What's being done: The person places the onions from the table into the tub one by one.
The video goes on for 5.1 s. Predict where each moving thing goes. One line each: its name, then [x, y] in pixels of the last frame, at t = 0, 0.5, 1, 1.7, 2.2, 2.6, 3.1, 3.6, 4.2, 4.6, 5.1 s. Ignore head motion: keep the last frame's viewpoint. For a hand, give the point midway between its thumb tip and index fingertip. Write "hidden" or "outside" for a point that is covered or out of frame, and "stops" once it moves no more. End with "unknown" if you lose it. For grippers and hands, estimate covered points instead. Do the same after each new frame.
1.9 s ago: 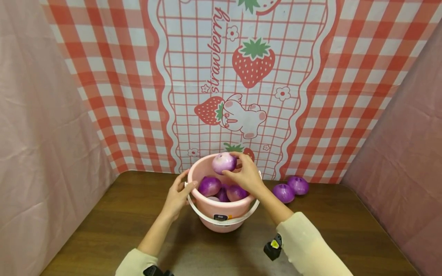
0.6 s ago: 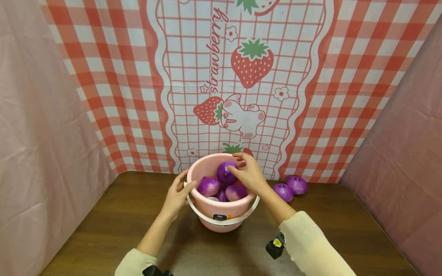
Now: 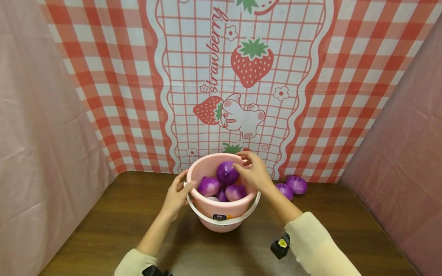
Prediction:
right hand: [239, 159] [247, 157] [256, 157] [270, 162] [278, 168] [284, 175] [289, 181] [289, 188] stops

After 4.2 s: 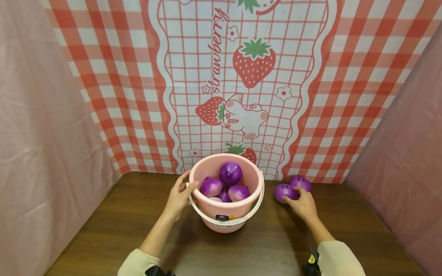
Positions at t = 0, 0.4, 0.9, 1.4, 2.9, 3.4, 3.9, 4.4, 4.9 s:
purple onion: [285, 194] [285, 194] [285, 194] [285, 194] [288, 187] [290, 183] [292, 179] [294, 175] [294, 173]
right hand: [293, 192] [291, 192] [291, 192] [292, 192] [295, 184] [297, 180] [298, 176] [302, 172] [302, 169]

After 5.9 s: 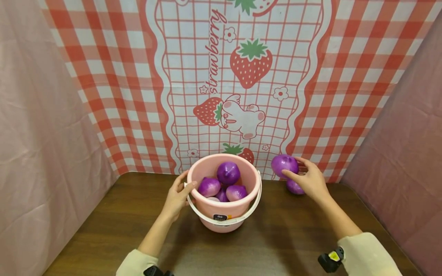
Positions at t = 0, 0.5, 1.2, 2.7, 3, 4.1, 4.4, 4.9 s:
purple onion: [285, 166] [280, 165] [274, 163] [253, 162] [251, 162] [238, 164] [236, 166] [232, 168]
right hand: [293, 163] [289, 161] [282, 160] [261, 159] [259, 159] [246, 162] [244, 163] [239, 165]

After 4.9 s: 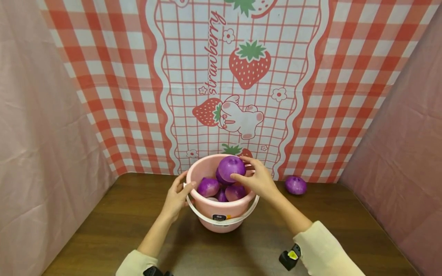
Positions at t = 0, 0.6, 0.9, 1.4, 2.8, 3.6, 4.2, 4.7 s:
purple onion: [231, 169] [228, 170] [226, 171] [224, 172] [219, 199] stops
right hand: [238, 165] [235, 166] [232, 168] [230, 170] [237, 168] [256, 163] [273, 162] [286, 164]

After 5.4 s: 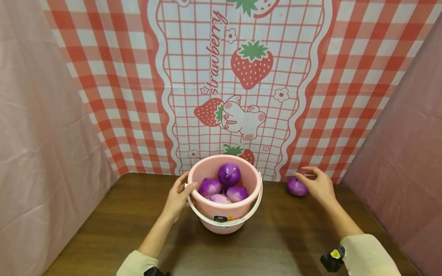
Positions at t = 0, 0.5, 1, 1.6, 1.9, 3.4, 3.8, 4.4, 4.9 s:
right hand: [302, 170] [308, 176] [309, 182] [307, 185] [307, 187] [306, 188] [304, 187] [304, 184] [302, 184]

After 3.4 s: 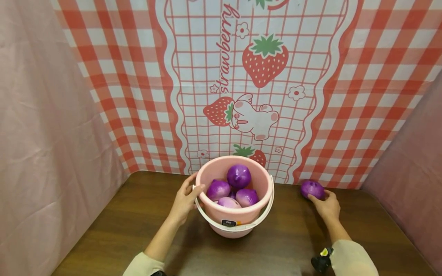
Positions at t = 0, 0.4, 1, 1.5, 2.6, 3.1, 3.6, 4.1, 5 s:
purple onion: [312, 190] [312, 190] [312, 189] [311, 189] [317, 189] [319, 187] [320, 186] [321, 184] [321, 180]
right hand: [321, 193] [320, 192] [319, 189] [317, 189] [324, 189] [326, 186] [328, 185] [329, 183] [330, 179]

